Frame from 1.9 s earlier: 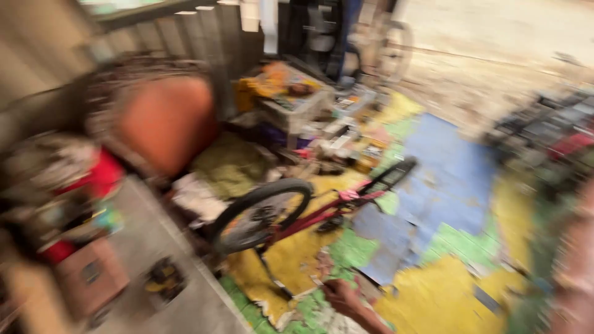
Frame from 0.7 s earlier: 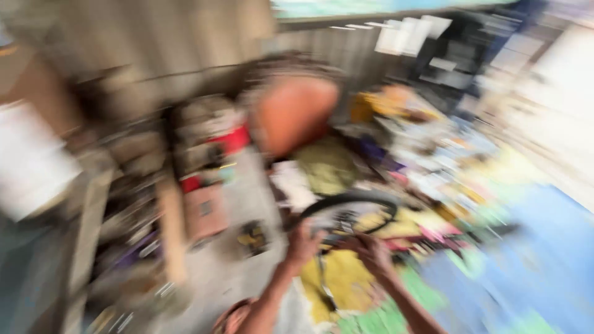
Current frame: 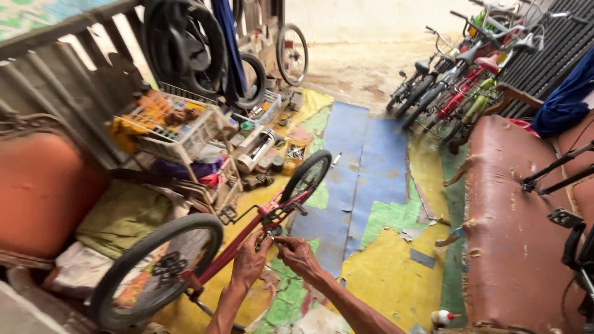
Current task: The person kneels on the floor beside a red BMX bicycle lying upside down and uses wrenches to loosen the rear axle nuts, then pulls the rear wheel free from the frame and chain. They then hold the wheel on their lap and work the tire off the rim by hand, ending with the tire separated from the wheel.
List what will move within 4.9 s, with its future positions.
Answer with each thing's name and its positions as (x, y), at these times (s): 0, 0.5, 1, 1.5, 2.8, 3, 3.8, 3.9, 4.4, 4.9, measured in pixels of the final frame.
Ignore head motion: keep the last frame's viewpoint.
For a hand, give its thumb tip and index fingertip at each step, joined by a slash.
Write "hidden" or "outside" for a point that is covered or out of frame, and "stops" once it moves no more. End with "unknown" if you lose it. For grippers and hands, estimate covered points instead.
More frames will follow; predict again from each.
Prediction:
small silver wrench: (272, 238) (342, 195) (356, 156) (348, 139) (348, 181) (341, 184) (318, 196) stops
left hand: (269, 238)/(263, 232) (320, 191)/(312, 189) (338, 145)/(331, 146) (336, 136)/(328, 138) (317, 190)/(312, 189) (314, 196)/(307, 192) (311, 191)/(307, 188) stops
right hand: (280, 245)/(274, 239) (348, 201)/(343, 197) (361, 159)/(356, 157) (354, 140)/(348, 141) (336, 176)/(328, 175) (330, 187)/(323, 186) (316, 193)/(311, 195) stops

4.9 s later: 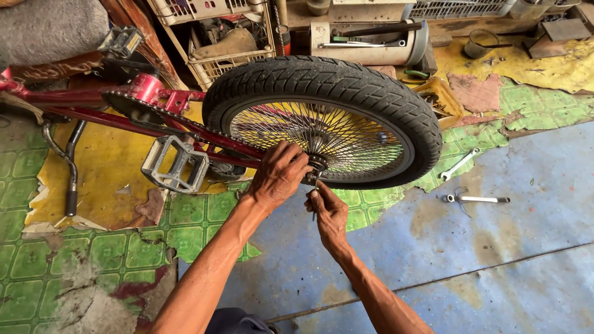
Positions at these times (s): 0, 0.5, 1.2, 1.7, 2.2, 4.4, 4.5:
small silver wrench: (316, 199) (313, 200) (358, 210) (381, 216) (335, 219) hidden hidden
left hand: (308, 170)/(301, 164) (307, 168)/(301, 164) (336, 229)/(334, 220) (354, 249)/(349, 215) (312, 204)/(311, 205) unknown
right hand: (313, 193)/(314, 180) (313, 194)/(311, 183) (356, 214)/(355, 214) (382, 213)/(382, 211) (337, 214)/(338, 216) (398, 104)/(396, 114) (396, 103)/(397, 113)

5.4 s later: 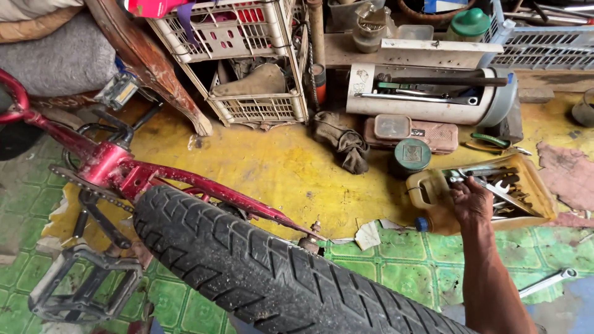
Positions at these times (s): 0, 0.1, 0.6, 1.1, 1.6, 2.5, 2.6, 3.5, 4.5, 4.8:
long offset ring wrench: (484, 186) (493, 192) (482, 189) (421, 265) outside outside outside outside outside outside
left hand: outside/(357, 303) outside/(357, 303) outside/(356, 290) outside/(345, 321) (277, 292)/(278, 272) (288, 276)/(290, 263) (287, 275)/(289, 265) stops
right hand: (471, 171)/(466, 173) (466, 172)/(464, 174) (519, 205)/(511, 196) outside (338, 319)/(331, 311) (310, 310)/(305, 318) (309, 311)/(304, 323) (313, 299)/(317, 323) (310, 307)/(306, 312) (313, 302)/(309, 315)

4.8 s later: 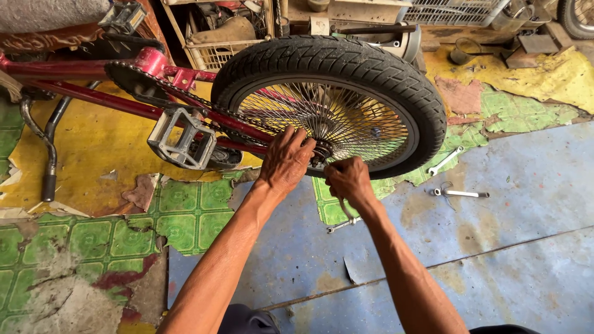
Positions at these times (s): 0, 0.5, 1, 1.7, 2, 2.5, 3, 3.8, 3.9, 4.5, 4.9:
long offset ring wrench: (341, 198) (326, 205) (325, 213) (331, 192) (333, 190) (325, 189) (326, 204) (328, 200) (328, 195) (327, 192) (338, 205)
left hand: (307, 150)/(309, 144) (308, 150)/(308, 145) (309, 153)/(307, 148) (309, 152)/(306, 147) (308, 153)/(305, 148) (309, 152)/(307, 145) (308, 154)/(304, 147) (319, 157)/(307, 146) stops
right hand: (326, 166)/(324, 177) (325, 168)/(322, 177) (335, 171)/(332, 174) (327, 159)/(326, 166) (328, 160)/(327, 165) (324, 159)/(327, 164) (340, 172)/(322, 173) (329, 162)/(315, 171) (329, 161)/(319, 167) (326, 170)/(319, 174) (331, 166)/(326, 177)

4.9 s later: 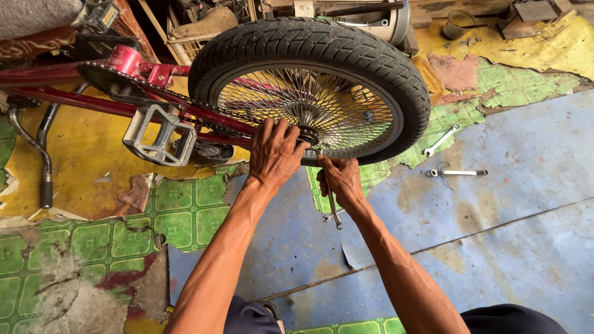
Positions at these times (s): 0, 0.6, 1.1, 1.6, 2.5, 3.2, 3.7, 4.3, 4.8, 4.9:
long offset ring wrench: (329, 193) (324, 185) (317, 176) (322, 182) (321, 177) (310, 180) (317, 179) (315, 180) (318, 177) (318, 175)
right hand: (320, 154)/(316, 166) (313, 156)/(312, 169) (314, 162)/(314, 159) (320, 148)/(313, 158) (314, 148)/(313, 152) (313, 149)/(318, 156) (314, 148)/(314, 151) stops

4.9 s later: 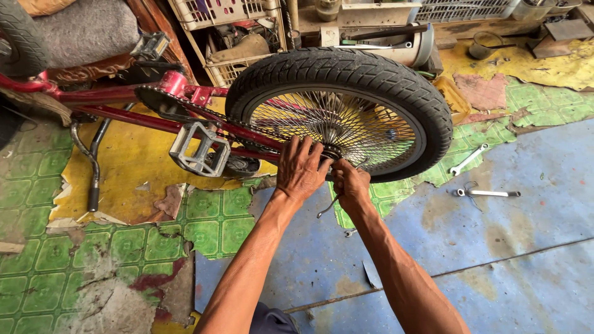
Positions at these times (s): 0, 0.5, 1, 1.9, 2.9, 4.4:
long offset ring wrench: (341, 190) (342, 197) (343, 191) (340, 194) (345, 206) (362, 260)
right hand: (337, 160)/(338, 166) (340, 162)/(339, 167) (336, 161)/(338, 165) (335, 163)/(336, 168) (338, 177)/(339, 172) (362, 228)/(364, 228)

